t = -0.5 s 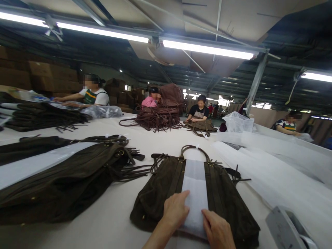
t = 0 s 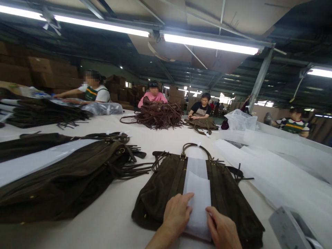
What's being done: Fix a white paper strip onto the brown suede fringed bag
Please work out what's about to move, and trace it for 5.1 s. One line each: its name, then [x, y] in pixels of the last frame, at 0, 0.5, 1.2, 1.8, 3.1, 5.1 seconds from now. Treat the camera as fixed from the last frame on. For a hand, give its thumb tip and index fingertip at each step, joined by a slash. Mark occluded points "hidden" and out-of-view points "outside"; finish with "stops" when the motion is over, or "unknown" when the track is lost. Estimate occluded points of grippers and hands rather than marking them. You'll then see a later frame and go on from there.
white paper strip: [197, 197] [196, 196] [198, 197] [197, 199] [196, 186] [195, 189]
left hand: [188, 210]/[191, 195] [186, 210]/[191, 197] [189, 211]/[199, 203] [188, 210]/[193, 197] [191, 200]/[200, 195] [202, 200]/[202, 200]
right hand: [208, 216]/[205, 212] [208, 214]/[210, 212] [209, 220]/[207, 222] [210, 210]/[212, 220] [209, 203]/[206, 205] unknown

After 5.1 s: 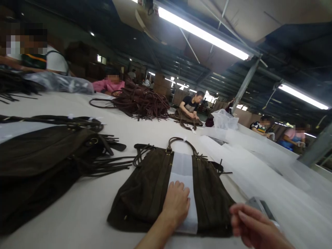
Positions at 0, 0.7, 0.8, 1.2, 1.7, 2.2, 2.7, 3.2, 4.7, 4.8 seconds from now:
left hand: [189, 198]/[188, 197] [187, 202]/[192, 194] [188, 202]/[194, 192] [189, 204]/[194, 192] [189, 204]/[195, 194] [188, 203]/[194, 196] [189, 203]/[195, 193] [189, 203]/[194, 193] [186, 202]/[191, 200] [184, 201]/[189, 194]

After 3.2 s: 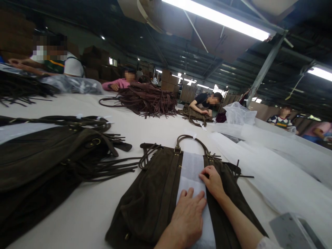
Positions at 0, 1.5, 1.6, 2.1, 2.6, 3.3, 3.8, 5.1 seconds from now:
white paper strip: [192, 188] [192, 189] [193, 188] [197, 190] [198, 188] [197, 191] [193, 196] [193, 191]
piece of clear tape: hidden hidden hidden hidden outside [275, 231] [233, 210] [184, 177]
left hand: [202, 215]/[208, 201] [199, 213]/[204, 210] [197, 211]/[202, 202] [194, 197]/[196, 195] [194, 193]/[196, 192] [192, 199]/[196, 197] [191, 210]/[196, 207] [198, 212]/[196, 200]
right hand: [201, 175]/[203, 175] [199, 180]/[204, 163] [200, 178]/[203, 164] [320, 221]/[324, 234] outside unknown

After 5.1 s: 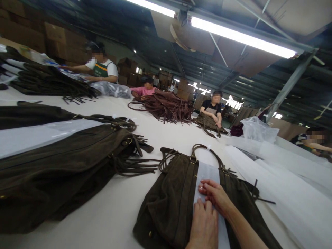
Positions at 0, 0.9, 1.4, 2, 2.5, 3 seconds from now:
left hand: [216, 223]/[213, 211] [216, 221]/[210, 209] [216, 221]/[210, 210] [213, 219]/[209, 212] [212, 216]/[209, 214] [210, 214]/[213, 212]
right hand: [204, 184]/[202, 183] [201, 180]/[201, 182] [203, 173]/[207, 174] [200, 183]/[204, 171] [201, 173]/[204, 172] [243, 228]/[238, 207]

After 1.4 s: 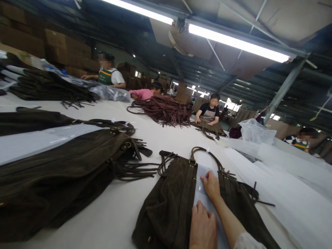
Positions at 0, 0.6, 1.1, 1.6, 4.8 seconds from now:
brown suede fringed bag: [203, 209] [203, 209] [203, 209] [203, 209] [208, 224]
white paper strip: [209, 201] [209, 203] [209, 201] [211, 209] [212, 225]
left hand: [216, 225]/[210, 214] [213, 223]/[209, 216] [212, 219]/[209, 218] [210, 217]/[213, 215] [140, 220]/[135, 239]
right hand: [203, 176]/[206, 177] [199, 186]/[203, 174] [200, 177]/[203, 175] [243, 231]/[238, 210] unknown

